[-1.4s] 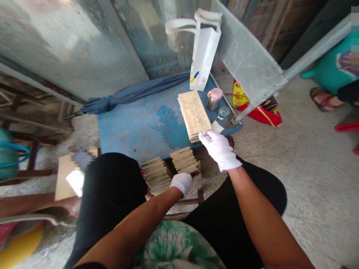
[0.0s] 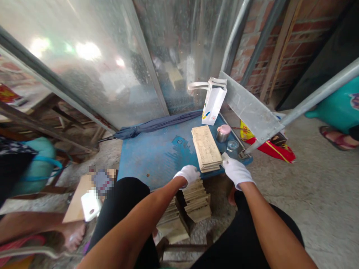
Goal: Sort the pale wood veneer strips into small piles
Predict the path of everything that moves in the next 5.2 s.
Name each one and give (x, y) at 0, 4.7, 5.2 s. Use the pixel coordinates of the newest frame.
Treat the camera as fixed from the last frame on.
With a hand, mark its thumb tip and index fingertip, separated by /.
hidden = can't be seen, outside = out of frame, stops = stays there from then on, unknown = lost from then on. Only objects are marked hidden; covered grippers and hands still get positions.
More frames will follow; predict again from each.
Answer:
pale wood veneer strip: (206, 146) (216, 177) (216, 176)
left hand: (199, 169)/(198, 168) (213, 178)/(210, 176) (215, 175)/(210, 175)

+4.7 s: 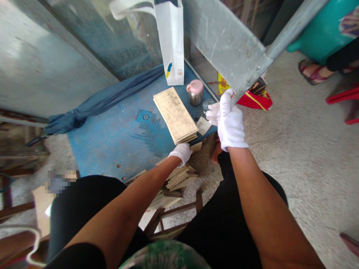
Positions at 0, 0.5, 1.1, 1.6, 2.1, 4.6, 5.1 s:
pale wood veneer strip: (175, 114) (175, 114) (175, 114) (175, 114) (175, 115) (179, 138) (194, 147)
left hand: (191, 150)/(188, 148) (192, 148)/(187, 148) (187, 151)/(188, 142) (178, 141)/(171, 131) (179, 140)/(175, 131) (176, 131)/(167, 135) (199, 146)/(189, 148)

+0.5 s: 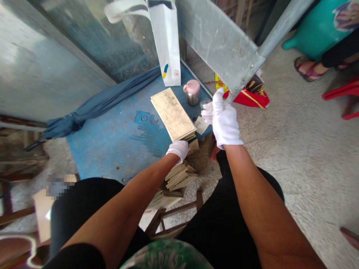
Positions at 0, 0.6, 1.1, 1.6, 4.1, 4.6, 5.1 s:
pale wood veneer strip: (173, 114) (173, 114) (172, 114) (172, 115) (177, 138) (192, 146) (194, 147)
left hand: (190, 148)/(186, 148) (186, 151)/(186, 142) (176, 141)/(169, 131) (177, 140)/(173, 131) (173, 131)/(164, 135) (196, 145)/(188, 148) (198, 146)/(189, 147)

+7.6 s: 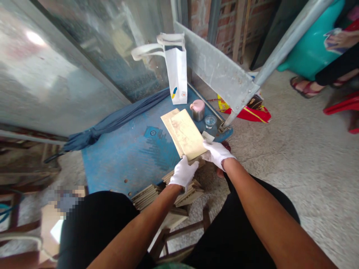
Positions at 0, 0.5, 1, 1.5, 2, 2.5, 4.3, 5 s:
pale wood veneer strip: (188, 134) (186, 137) (172, 148) (192, 156) (208, 162) (207, 162) hidden hidden
pale wood veneer strip: (170, 125) (170, 125) (170, 125) (170, 125) (170, 125) (170, 125) (187, 137) (185, 143)
left hand: (197, 163)/(192, 162) (169, 132)/(164, 129) (152, 127)/(155, 130) unknown
right hand: (202, 143)/(201, 143) (201, 142)/(199, 141) (199, 150)/(199, 152) (215, 143)/(216, 145) (211, 139)/(214, 143) (208, 138)/(212, 142) (202, 146)/(205, 150) (196, 145)/(199, 148)

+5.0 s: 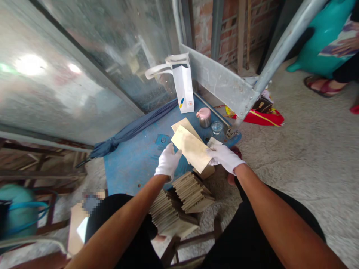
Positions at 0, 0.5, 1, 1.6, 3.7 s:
pale wood veneer strip: (192, 149) (183, 158) (205, 160) (215, 167) hidden
pale wood veneer strip: (185, 126) (185, 126) (185, 126) (185, 126) (186, 140)
left hand: (180, 150)/(172, 143) (162, 144)/(166, 145) (200, 152)/(195, 154) (214, 166)/(208, 167) (194, 159)/(193, 156)
right hand: (203, 151)/(206, 154) (206, 158)/(207, 161) (213, 145)/(216, 150) (209, 139)/(214, 146) (205, 150)/(206, 155)

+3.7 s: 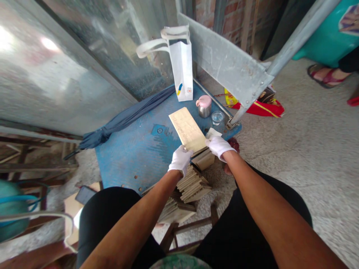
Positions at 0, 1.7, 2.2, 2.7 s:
pale wood veneer strip: (188, 131) (175, 137) (198, 147) (223, 158)
left hand: (194, 151)/(192, 147) (155, 122)/(159, 129) unknown

